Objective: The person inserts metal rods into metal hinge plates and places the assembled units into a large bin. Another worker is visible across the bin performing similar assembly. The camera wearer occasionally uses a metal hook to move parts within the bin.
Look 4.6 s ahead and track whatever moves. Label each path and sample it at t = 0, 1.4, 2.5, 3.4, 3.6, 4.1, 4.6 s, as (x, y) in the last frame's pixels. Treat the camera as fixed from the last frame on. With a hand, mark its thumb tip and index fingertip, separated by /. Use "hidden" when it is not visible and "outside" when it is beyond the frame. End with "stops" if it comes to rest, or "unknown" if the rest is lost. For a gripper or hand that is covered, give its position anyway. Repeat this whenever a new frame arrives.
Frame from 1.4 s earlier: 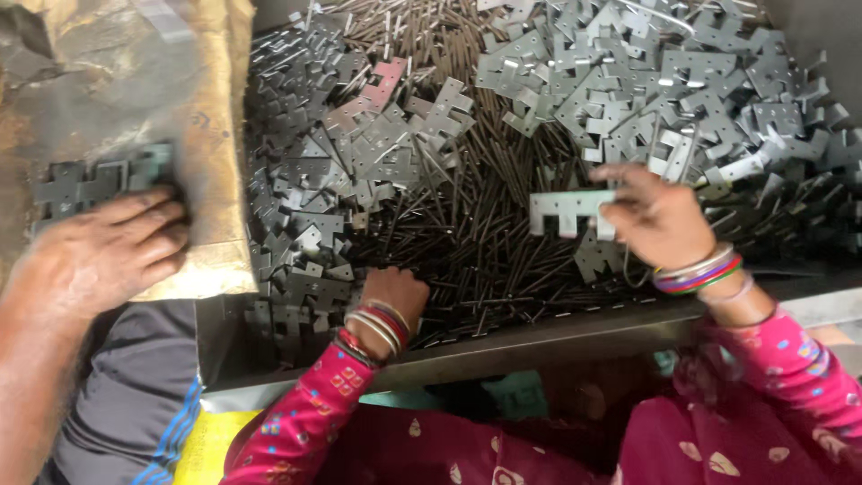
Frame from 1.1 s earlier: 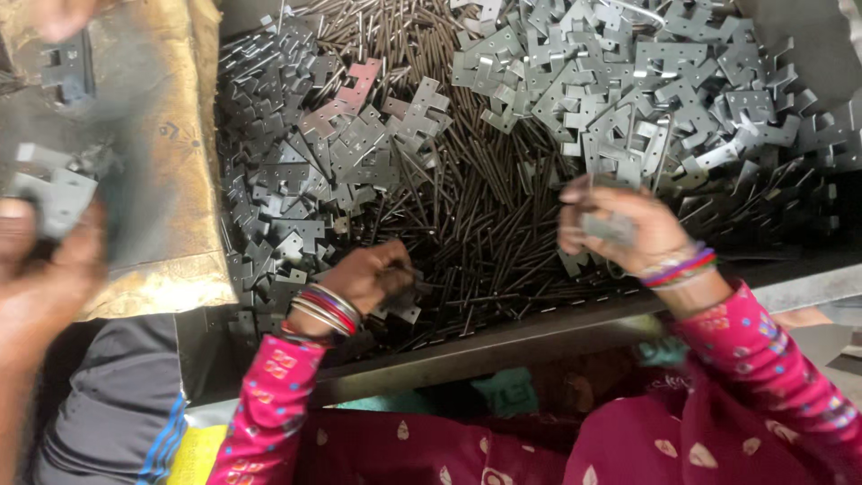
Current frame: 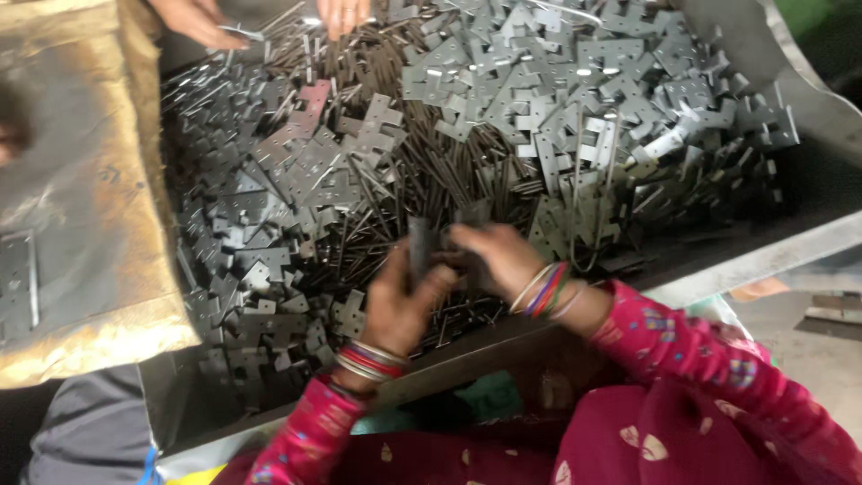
notched steel hinge plate: hidden (515, 218) (554, 199) (493, 242) (448, 263) (363, 228) (54, 235)
notched steel hinge plate: hidden hidden (372, 311) (439, 256) (435, 267) (354, 232) (43, 238)
notched steel hinge plate: hidden hidden hidden hidden hidden (532, 232) (494, 251)
left hand: (447, 278)/(421, 239) (389, 300)/(388, 291) (365, 325)/(376, 297) (451, 290)/(444, 261) (434, 287)/(429, 258) (352, 254)/(349, 223) (83, 242)/(54, 233)
right hand: (462, 232)/(456, 229) (560, 202)/(558, 202) (546, 178)/(532, 187) (476, 248)/(462, 249) (446, 294)/(459, 239) (524, 245)/(519, 222) (513, 253)/(508, 240)

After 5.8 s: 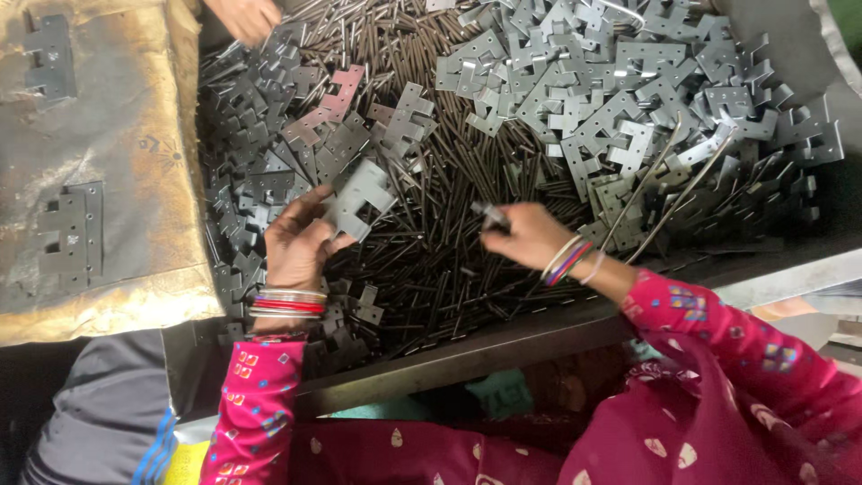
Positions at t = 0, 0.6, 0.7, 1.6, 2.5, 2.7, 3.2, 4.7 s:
notched steel hinge plate: (490, 216) (467, 252) (509, 205) (294, 183) (411, 223) (225, 158) (89, 220) (89, 220)
notched steel hinge plate: (358, 201) (390, 218) (386, 214) (269, 189) (398, 232) (219, 165) (66, 225) (66, 225)
notched steel hinge plate: hidden hidden hidden hidden (558, 162) (558, 174) (562, 192) (573, 207)
notched steel hinge plate: hidden hidden hidden hidden hidden hidden (316, 218) (390, 240)
left hand: (331, 226)/(330, 191) (380, 223)/(382, 209) (374, 221)/(377, 205) (262, 217)/(264, 173) (389, 247)/(393, 218) (215, 200)/(201, 174) (321, 240)/(302, 220) (390, 241)/(381, 234)
right hand: (489, 240)/(495, 233) (479, 264)/(483, 253) (495, 232)/(501, 227) (577, 169)/(601, 159) (603, 133)/(605, 133) (613, 143)/(616, 144) (622, 156)/(611, 152) (553, 183)/(546, 190)

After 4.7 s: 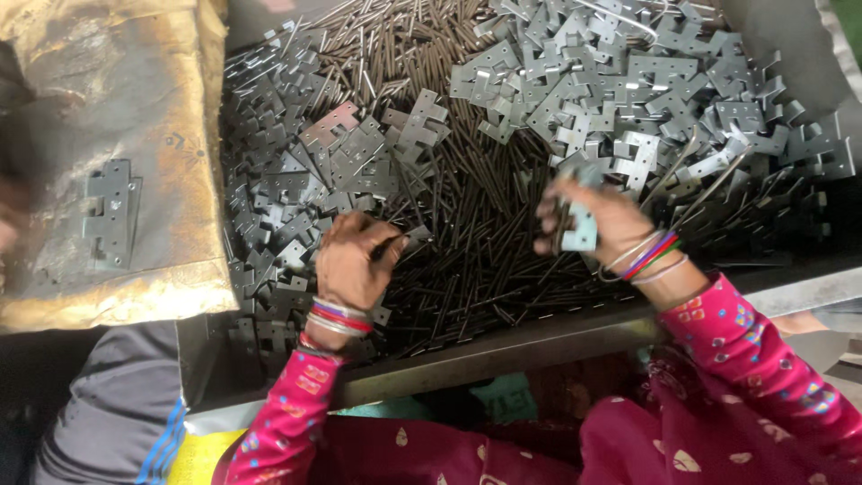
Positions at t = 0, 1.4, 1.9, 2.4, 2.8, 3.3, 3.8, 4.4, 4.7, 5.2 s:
notched steel hinge plate: (580, 209) (129, 216) (129, 216) (129, 216) (129, 216) hidden hidden hidden hidden hidden
notched steel hinge plate: (401, 240) (97, 225) (97, 225) (97, 225) hidden hidden hidden hidden hidden hidden
notched steel hinge plate: hidden (559, 175) (570, 147) (489, 301) (561, 211) (422, 234) (116, 199) (124, 224) stops
notched steel hinge plate: hidden hidden hidden (380, 215) (388, 207) (407, 228) (97, 202) (101, 230) stops
notched steel hinge plate: hidden hidden hidden hidden hidden hidden (604, 201) (565, 209) (518, 246) (534, 242)
left hand: (401, 240)/(392, 234) (265, 239)/(279, 231) (339, 279)/(329, 268) (346, 233)/(345, 196) (382, 243)/(385, 204) (405, 254)/(413, 252) (116, 245)/(92, 240) (386, 301)/(391, 288) (386, 295)/(391, 285) (388, 297)/(392, 277)
right hand: (561, 188)/(554, 195) (559, 193)/(573, 181) (591, 182)/(602, 121) (502, 294)/(501, 290) (543, 197)/(534, 199) (492, 278)/(493, 236) (599, 227)/(625, 214) (570, 198)/(546, 188) (521, 259)/(514, 244) (552, 241)/(543, 229)

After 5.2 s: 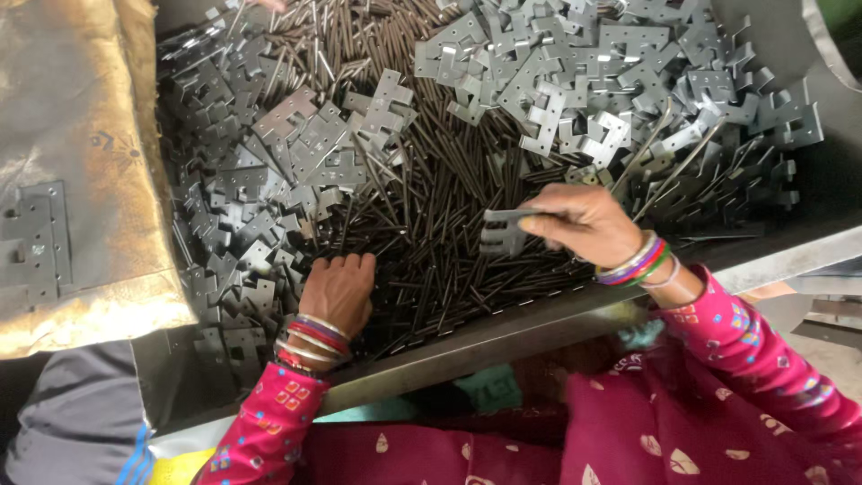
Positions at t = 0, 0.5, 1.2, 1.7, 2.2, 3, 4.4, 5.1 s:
U-shaped metal hook: (657, 168) (657, 168) (657, 168) (657, 168) (657, 168) (657, 168) (657, 168) (533, 310)
notched steel hinge plate: (506, 230) (621, 122) (492, 263) (489, 267) (488, 271) (504, 210) (30, 236) hidden
notched steel hinge plate: hidden hidden hidden (391, 233) (396, 235) (384, 237) outside hidden
left hand: (359, 296)/(361, 274) (375, 279)/(374, 284) (417, 275)/(423, 265) (384, 241)/(376, 234) (387, 240)/(390, 233) (376, 230)/(383, 225) (314, 251)/(316, 218) (466, 295)/(447, 227)
right hand: (525, 228)/(515, 216) (645, 154)/(643, 120) (516, 272)/(505, 261) (511, 265)/(506, 261) (506, 270)/(508, 267) (494, 242)/(491, 236) (598, 229)/(570, 213) (528, 293)/(502, 277)

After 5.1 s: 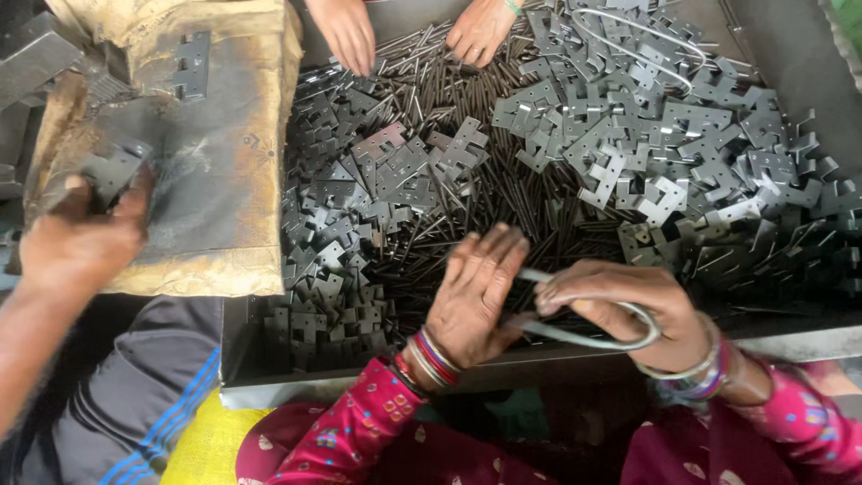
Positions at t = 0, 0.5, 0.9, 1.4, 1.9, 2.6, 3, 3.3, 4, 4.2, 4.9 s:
U-shaped metal hook: (593, 310) (499, 282) (325, 318) (367, 304) (317, 326) (419, 269) (333, 312) (439, 284) (454, 242) (443, 263) (763, 226)
left hand: (520, 311)/(515, 245) (482, 299)/(486, 254) (404, 311)/(372, 248) (341, 299)/(332, 262) (251, 303)/(234, 283) (254, 298)/(235, 281) (273, 297)/(258, 281) (294, 286)/(286, 273) (419, 291)/(425, 277) (445, 276)/(467, 269) (701, 219)/(742, 194)
right hand: (582, 312)/(561, 292) (522, 307)/(523, 244) (413, 295)/(399, 271) (409, 283)/(395, 270) (354, 312)/(305, 306) (476, 255)/(423, 239) (374, 304)/(326, 303) (469, 265)/(413, 264) (471, 267)/(455, 286) (471, 286)/(462, 320) (527, 330)/(541, 321)

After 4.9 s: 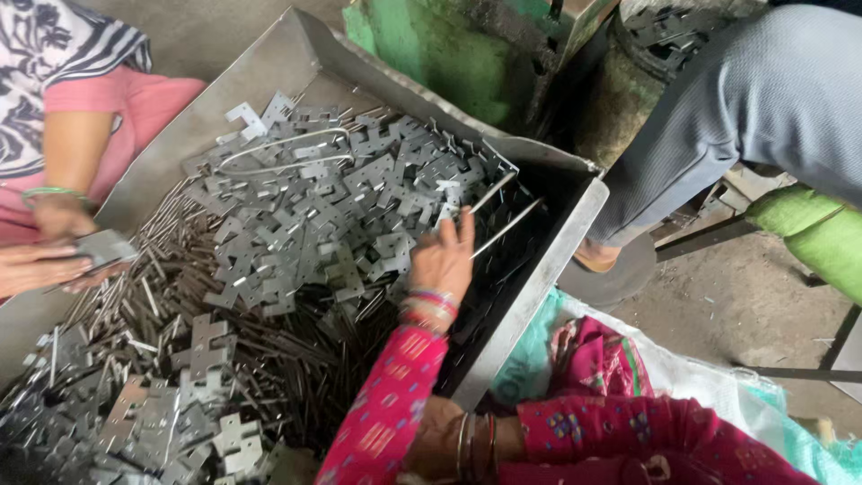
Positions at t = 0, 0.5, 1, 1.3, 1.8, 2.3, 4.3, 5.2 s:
U-shaped metal hook: (492, 225) (459, 277) (337, 320) (404, 328) (321, 334) (286, 318) (182, 410) outside
left hand: (452, 249)/(460, 215) (416, 299)/(441, 258) (305, 381)/(300, 322) (363, 348)/(386, 302) (275, 385)/(285, 347) (248, 392)/(246, 328) (281, 418)/(282, 415) outside
right hand: (386, 463)/(396, 436) (390, 448)/(389, 419) (383, 449)/(404, 426) (388, 451)/(401, 429) (389, 449)/(415, 430) (392, 452)/(418, 433) (373, 459)/(373, 442) (441, 282)/(434, 267)

